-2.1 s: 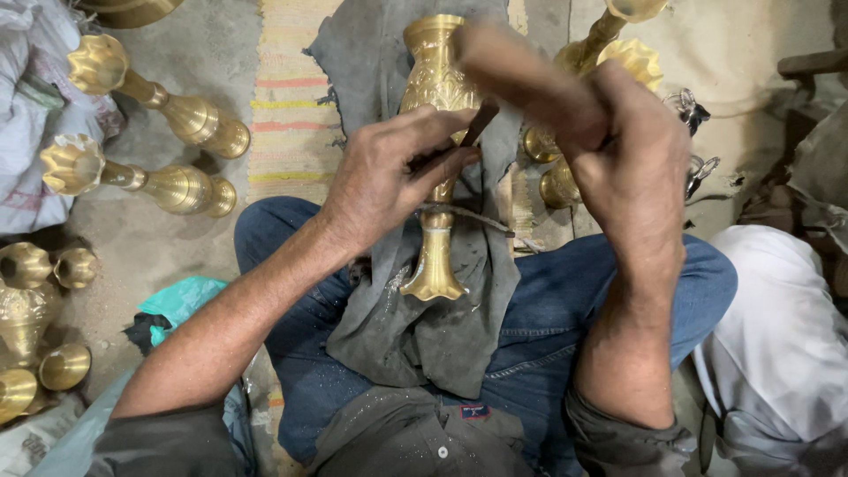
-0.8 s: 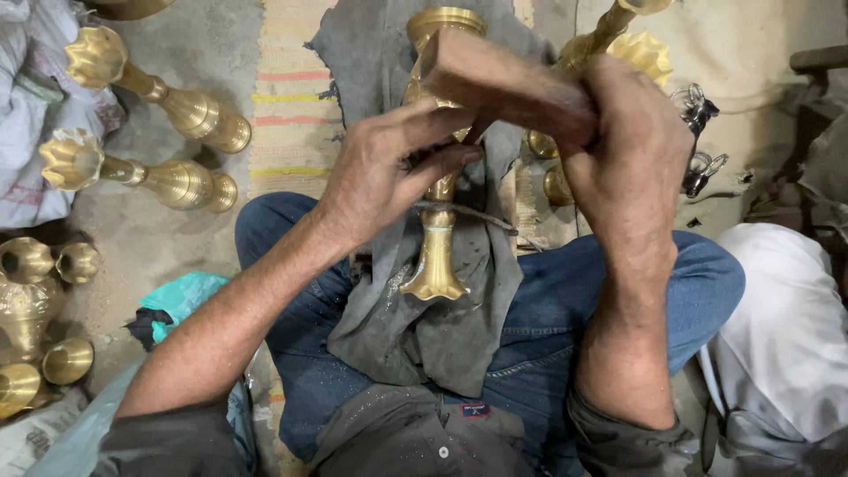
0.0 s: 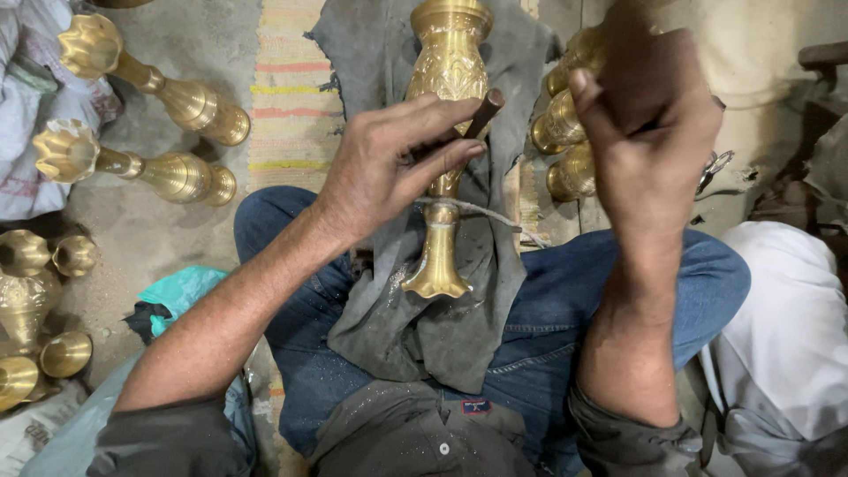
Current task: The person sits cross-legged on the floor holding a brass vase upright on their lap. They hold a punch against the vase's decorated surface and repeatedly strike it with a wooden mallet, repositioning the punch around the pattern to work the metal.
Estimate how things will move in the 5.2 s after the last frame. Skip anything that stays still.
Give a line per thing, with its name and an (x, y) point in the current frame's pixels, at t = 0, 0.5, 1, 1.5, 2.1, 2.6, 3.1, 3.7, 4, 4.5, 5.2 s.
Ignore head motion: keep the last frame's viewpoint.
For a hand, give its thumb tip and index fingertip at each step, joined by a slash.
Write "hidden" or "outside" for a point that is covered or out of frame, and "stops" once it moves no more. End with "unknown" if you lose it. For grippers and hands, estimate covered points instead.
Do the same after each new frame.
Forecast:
wooden mallet: (633, 64) (576, 62) (627, 53) (588, 69) (524, 5) (582, 40) (516, 78) (630, 44) (595, 52) (506, 70) (507, 77)
metal punch: (482, 117) (482, 116) (483, 117) (485, 118) (476, 104) (476, 107) (466, 120) (467, 107) (467, 108) (466, 108) (459, 123)
left hand: (468, 161)/(474, 112) (472, 160)/(481, 107) (468, 158)/(475, 109) (471, 157)/(479, 108) (471, 146)/(479, 107) (464, 149)/(470, 100) (464, 147)/(467, 116) (460, 146)/(464, 97) (459, 148)/(463, 98) (461, 150)/(469, 110) (457, 149)/(465, 112)
right hand: (575, 84)/(613, 73) (587, 103)/(606, 85) (576, 90)/(622, 78) (576, 110)/(598, 79) (587, 52)/(598, 13) (584, 103)/(597, 61) (578, 104)/(594, 78) (570, 75)/(599, 60) (558, 86)/(581, 58) (574, 86)/(586, 66) (576, 93)/(594, 58)

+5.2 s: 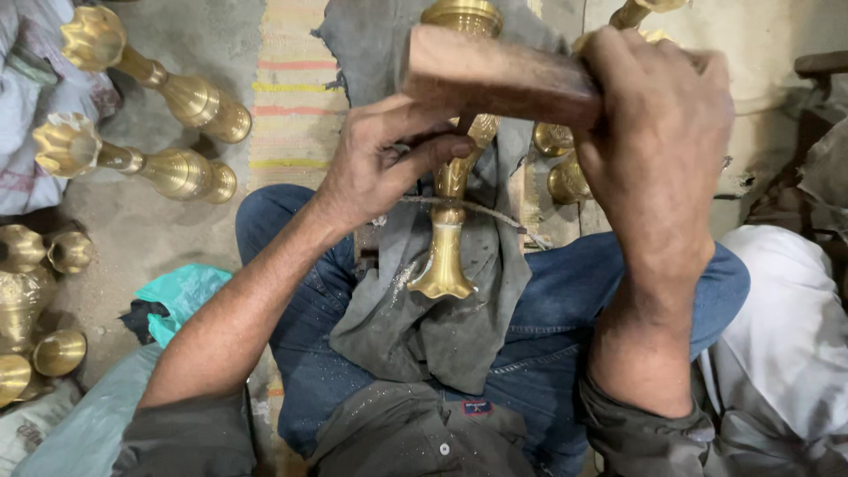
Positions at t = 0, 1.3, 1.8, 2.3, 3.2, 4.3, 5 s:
wooden mallet: (514, 80) (511, 44) (556, 49) (539, 80) (559, 62) (603, 68) (609, 57)
metal punch: (464, 125) (419, 92) (491, 111) (484, 123) (492, 110) stops
left hand: (461, 150)/(470, 114) (434, 129)/(435, 85) (478, 153)/(487, 103) (481, 154)/(486, 123) (480, 151)/(482, 113) (480, 153)/(484, 106) (479, 154)/(486, 99)
right hand: (582, 97)/(601, 62) (476, 129)/(501, 7) (568, 96)/(591, 51) (579, 84)/(610, 75) (587, 89)/(607, 54) (577, 107)/(595, 62) (588, 101)/(605, 42)

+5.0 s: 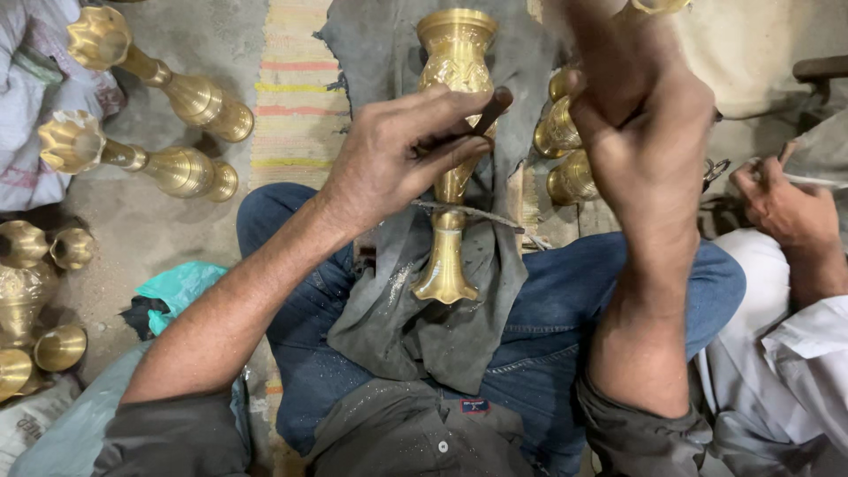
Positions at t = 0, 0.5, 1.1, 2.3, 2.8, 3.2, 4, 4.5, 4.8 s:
wooden mallet: (607, 60) (620, 58) (554, 66) (567, 63) (527, 91) (521, 90) (492, 59) (543, 118) (545, 114)
metal punch: (489, 114) (488, 116) (484, 115) (484, 121) (474, 132) (473, 135) (409, 174) (486, 137) (479, 133)
left hand: (479, 155)/(485, 101) (478, 156)/(487, 104) (475, 156)/(487, 112) (476, 157)/(488, 109) (471, 160)/(483, 117) (463, 163)/(473, 126) (435, 195)/(420, 148) (482, 173)/(481, 122) (475, 173)/(471, 124)
right hand: (586, 103)/(603, 45) (588, 90)/(617, 29) (593, 94)/(610, 53) (597, 100)/(601, 86) (591, 115)/(604, 85) (585, 121)/(602, 87) (471, 125)/(521, 45) (557, 184)/(574, 120) (564, 170)/(582, 131)

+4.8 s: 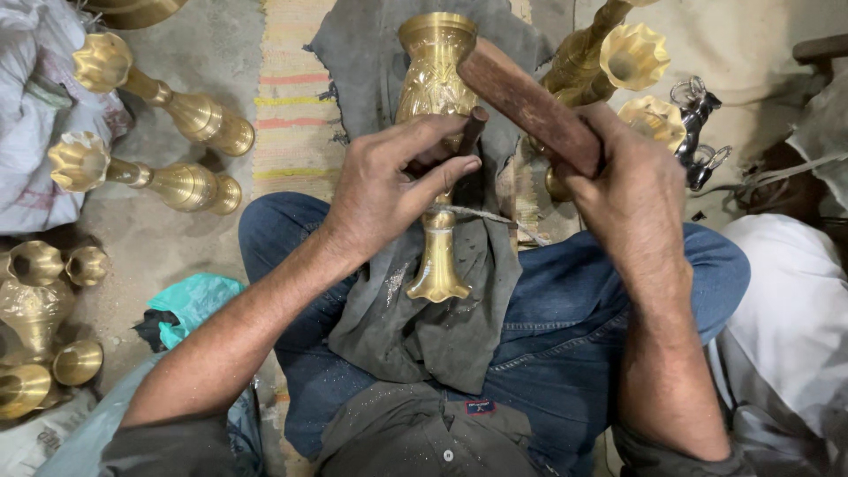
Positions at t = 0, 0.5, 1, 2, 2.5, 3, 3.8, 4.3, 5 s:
wooden mallet: (537, 111) (574, 97) (615, 85) (556, 126) (595, 104) (593, 99) (604, 108) (550, 130) (592, 131)
left hand: (469, 173)/(462, 125) (468, 168)/(465, 123) (467, 171)/(468, 122) (471, 171)/(476, 120) (469, 171)/(472, 128) (468, 172)/(471, 128) (468, 172)/(474, 125) (466, 175)/(475, 134) (452, 167)/(458, 121)
right hand: (559, 166)/(575, 126) (595, 144)/(615, 103) (585, 143)/(611, 105) (584, 150)/(614, 136) (575, 153)/(615, 140) (581, 157)/(602, 115) (586, 142)/(626, 135) (591, 162)/(616, 150) (586, 161)/(616, 145)

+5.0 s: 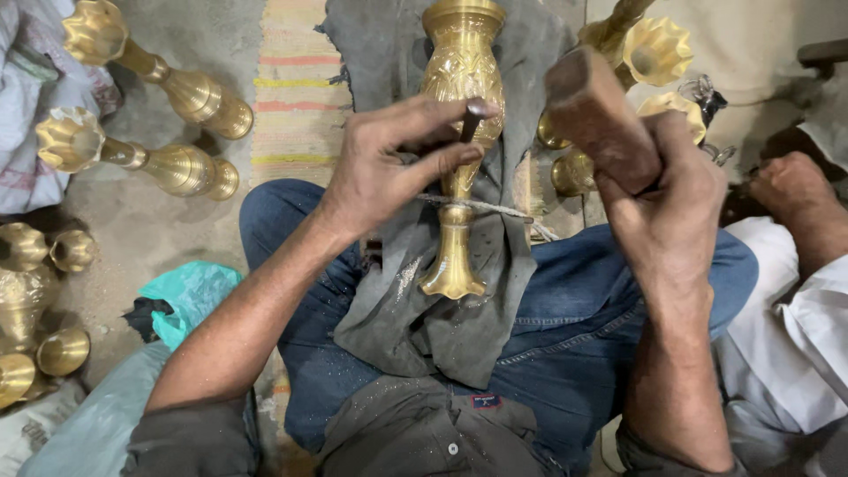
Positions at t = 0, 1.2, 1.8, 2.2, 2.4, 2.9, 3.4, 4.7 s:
wooden mallet: (607, 126) (625, 90) (586, 109) (581, 112) (580, 114) (602, 105) (673, 90) (560, 134)
metal punch: (470, 123) (489, 123) (484, 131) (483, 134) (483, 135) (487, 127) (488, 131) hidden
left hand: (464, 157)/(472, 110) (480, 160)/(485, 116) (480, 161)/(485, 110) (477, 160)/(484, 111) (474, 158)/(483, 112) (478, 159)/(486, 110) (477, 163)/(490, 114) (471, 172)/(486, 129)
right hand: (598, 156)/(631, 141) (627, 133)/(652, 113) (624, 131)/(662, 121) (617, 138)/(658, 129) (615, 129)/(654, 121) (640, 125)/(673, 114) (653, 128)/(668, 116) (633, 140)/(645, 131)

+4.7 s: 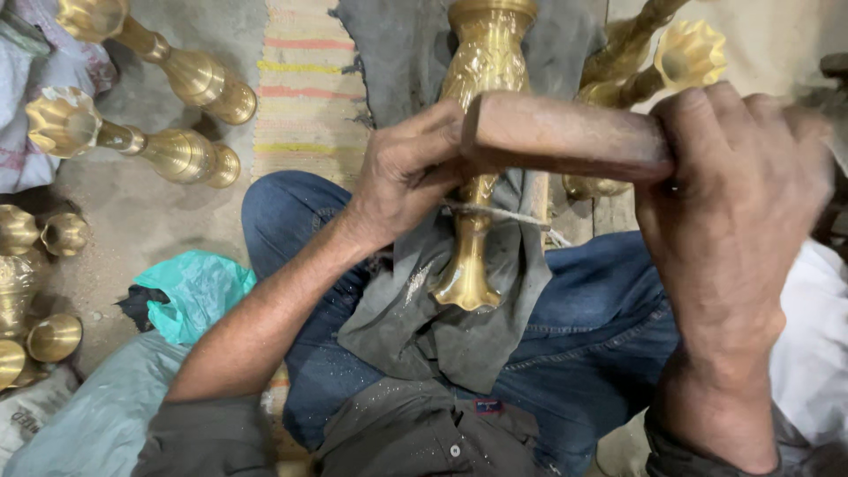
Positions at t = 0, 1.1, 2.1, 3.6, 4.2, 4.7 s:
wooden mallet: (580, 138) (562, 51) (561, 109) (559, 113) (594, 57) (556, 105)
metal punch: hidden (458, 159) (438, 180) (476, 154) (479, 139) (482, 148)
left hand: (484, 171)/(504, 129) (490, 168)/(484, 122) (480, 168)/(466, 144) (487, 165)/(474, 132) (486, 167)/(475, 134) (494, 163)/(486, 130)
right hand: (656, 148)/(672, 140) (553, 133)/(586, 49) (667, 99)/(672, 67) (643, 109)/(663, 82) (624, 105)/(657, 70) (643, 112)/(659, 89)

